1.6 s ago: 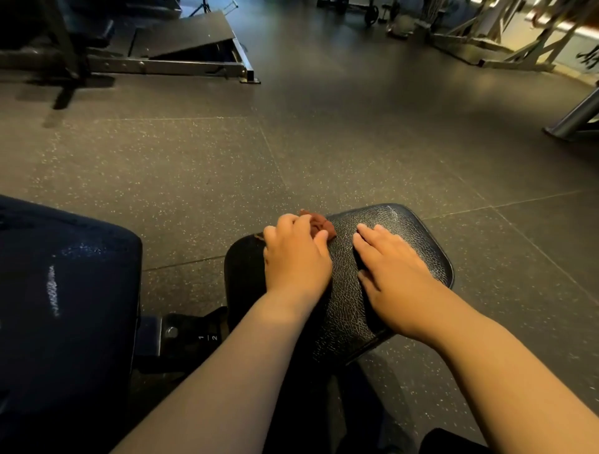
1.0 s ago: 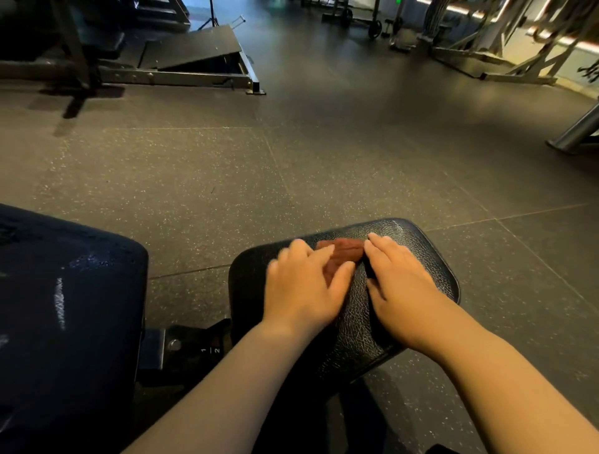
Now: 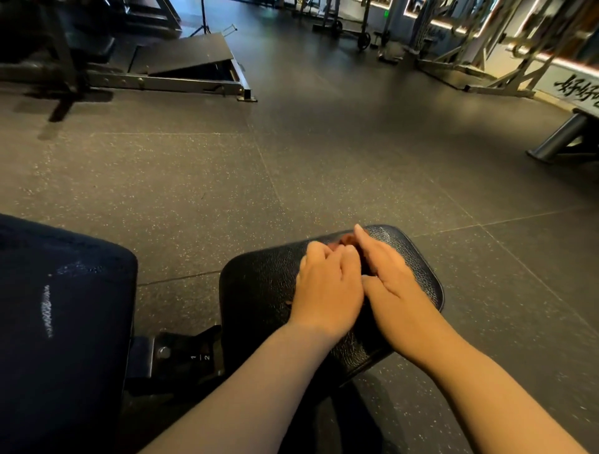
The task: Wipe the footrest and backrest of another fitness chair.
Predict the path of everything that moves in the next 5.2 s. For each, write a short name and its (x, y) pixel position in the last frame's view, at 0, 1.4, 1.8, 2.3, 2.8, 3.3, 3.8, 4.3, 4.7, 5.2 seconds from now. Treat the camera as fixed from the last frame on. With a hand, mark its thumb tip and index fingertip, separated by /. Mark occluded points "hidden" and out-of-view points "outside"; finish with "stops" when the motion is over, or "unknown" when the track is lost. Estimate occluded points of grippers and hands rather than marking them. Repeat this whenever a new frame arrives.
small reddish-brown cloth: (344, 243) (346, 242) (342, 245) (372, 230) (295, 252) (278, 275) (300, 263) (285, 260) (314, 283) (224, 338)
left hand: (342, 251)/(349, 273) (292, 319)/(295, 275) (294, 315)/(295, 275) (291, 316)/(293, 279) (268, 332)/(273, 290) (265, 334)/(267, 298) (262, 336)/(255, 294) (250, 385)/(256, 335) (248, 390)/(248, 345) outside/(266, 404)
right hand: (360, 272)/(352, 225) (350, 260)/(351, 229) (353, 257)/(344, 232) (378, 243)/(373, 218) (302, 266)/(297, 243) (293, 287)/(282, 256) (313, 277)/(310, 244) (292, 278)/(289, 245) (322, 306)/(322, 270) (240, 362)/(225, 321)

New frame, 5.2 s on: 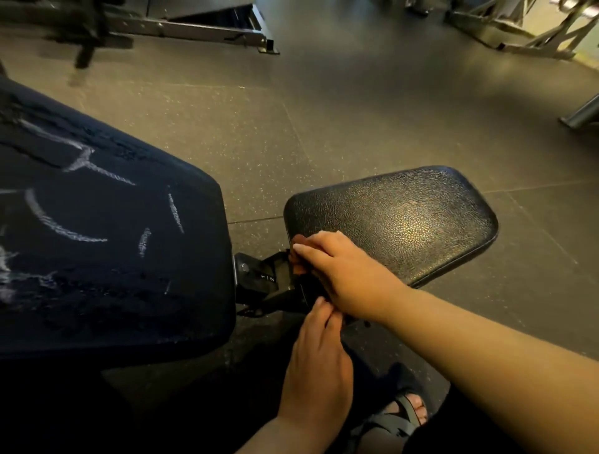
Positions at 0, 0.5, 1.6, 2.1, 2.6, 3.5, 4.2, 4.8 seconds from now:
small reddish-brown cloth: (300, 256) (308, 286) (399, 234) (430, 234) (474, 187) (492, 204) (374, 196) (399, 181)
left hand: (338, 345)/(339, 307) (341, 366)/(347, 325) (351, 295)/(349, 255) (409, 249)/(409, 214) (473, 221)/(478, 191) (444, 243)/(447, 210) (377, 253)/(363, 220) (373, 251)/(347, 214)
right hand: (315, 275)/(300, 242) (330, 291)/(308, 273) (411, 262)/(407, 225) (447, 252)/(437, 224) (481, 186)/(473, 171) (493, 205)/(489, 185) (378, 214)/(375, 192) (411, 195)/(404, 176)

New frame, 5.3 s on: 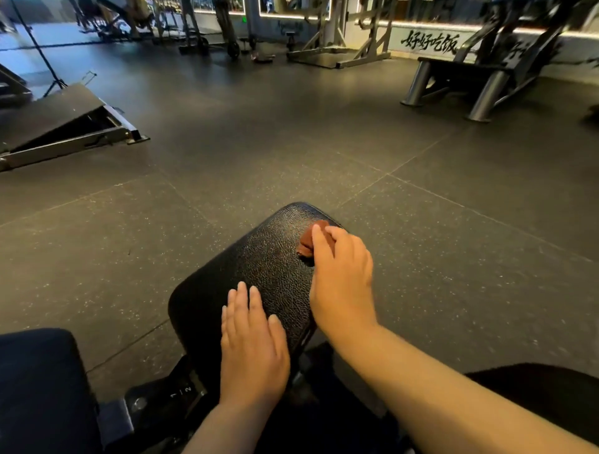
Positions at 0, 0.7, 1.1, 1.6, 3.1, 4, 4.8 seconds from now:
small reddish-brown cloth: (315, 241) (324, 324) (330, 308) (334, 301) (334, 304) (305, 349) (321, 320)
left hand: (272, 317)/(249, 283) (298, 308)/(295, 273) (316, 307)/(321, 273) (318, 307)/(327, 272) (313, 311)/(325, 276) (283, 335)/(300, 299) (275, 354)/(291, 313)
right hand: (324, 271)/(324, 231) (313, 341)/(338, 310) (324, 313)/(349, 288) (335, 314)/(350, 287) (332, 318)/(352, 290) (298, 364)/(327, 329) (320, 335)/(341, 305)

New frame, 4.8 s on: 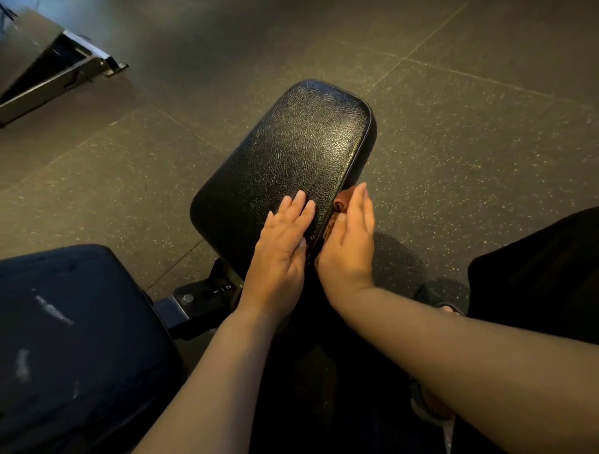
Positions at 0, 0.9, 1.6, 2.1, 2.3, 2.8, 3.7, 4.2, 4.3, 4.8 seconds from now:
small reddish-brown cloth: (343, 203) (326, 239) (357, 190) (341, 217) (349, 194) (351, 188) (317, 260) (365, 167) (358, 178) (362, 172)
left hand: (300, 241)/(310, 201) (285, 259)/(294, 220) (278, 273)/(285, 234) (276, 273)/(282, 236) (276, 274)/(284, 236) (276, 274)/(284, 236) (276, 274)/(279, 238) stops
right hand: (343, 216)/(362, 186) (327, 248)/(345, 216) (352, 202)/(375, 181) (342, 226)/(361, 201) (347, 210)/(372, 184) (347, 198)/(373, 171) (302, 276)/(340, 243) (363, 185)/(384, 153) (355, 194)/(380, 162) (359, 193)/(380, 157)

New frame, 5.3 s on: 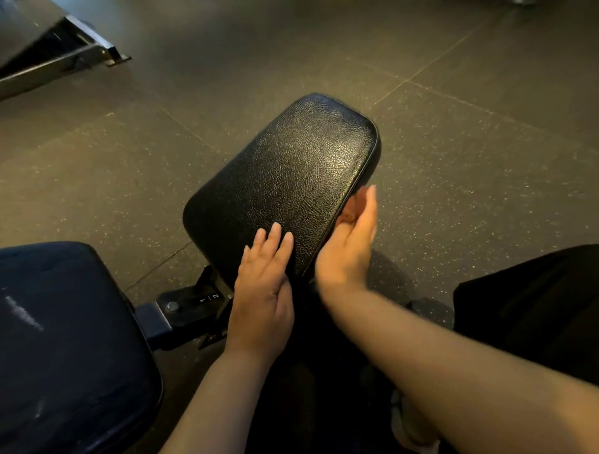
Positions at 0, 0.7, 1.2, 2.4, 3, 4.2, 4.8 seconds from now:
small reddish-brown cloth: (353, 208) (384, 121) (308, 82) (299, 178) (243, 257) (253, 177) (300, 130)
left hand: (281, 273)/(287, 231) (298, 244)/(307, 205) (298, 236)/(309, 197) (267, 259)/(250, 229) (252, 280)/(225, 249) (265, 171)/(241, 153) (315, 143)/(302, 115)
right hand: (351, 220)/(374, 186) (386, 133)/(392, 105) (319, 90)/(303, 88) (284, 221)/(257, 190) (266, 275)/(239, 249) (316, 159)/(303, 140) (335, 129)/(324, 99)

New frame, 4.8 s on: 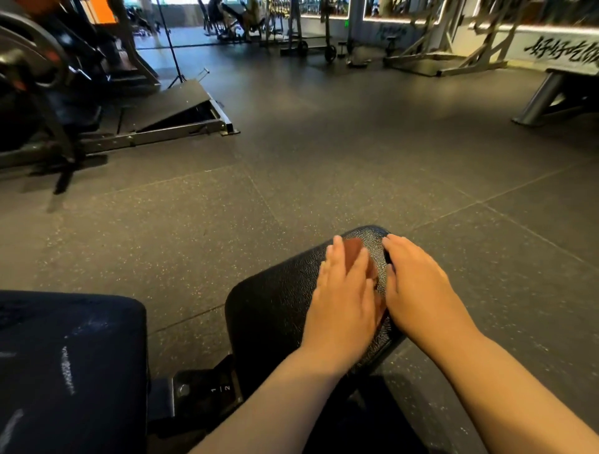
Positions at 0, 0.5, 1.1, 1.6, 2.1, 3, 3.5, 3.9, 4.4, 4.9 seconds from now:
small reddish-brown cloth: (356, 260) (392, 253) (397, 232) (425, 268) (374, 303) (242, 371) (180, 365) (90, 397) (81, 353) (74, 350)
left hand: (367, 278)/(361, 246) (402, 280)/(405, 245) (397, 235)/(402, 235) (422, 303)/(437, 284) (386, 324)/(386, 286) (249, 373)/(242, 344) (178, 389)/(184, 341) outside/(92, 446) outside outside/(74, 449)
right hand: (390, 268)/(386, 237) (406, 264)/(395, 253) (430, 266)/(422, 233) (446, 270)/(429, 246) (395, 279)/(411, 247) (299, 334)/(293, 300) (175, 384)/(170, 345) (76, 450)/(79, 386) (83, 388)/(70, 358) (83, 383)/(68, 356)

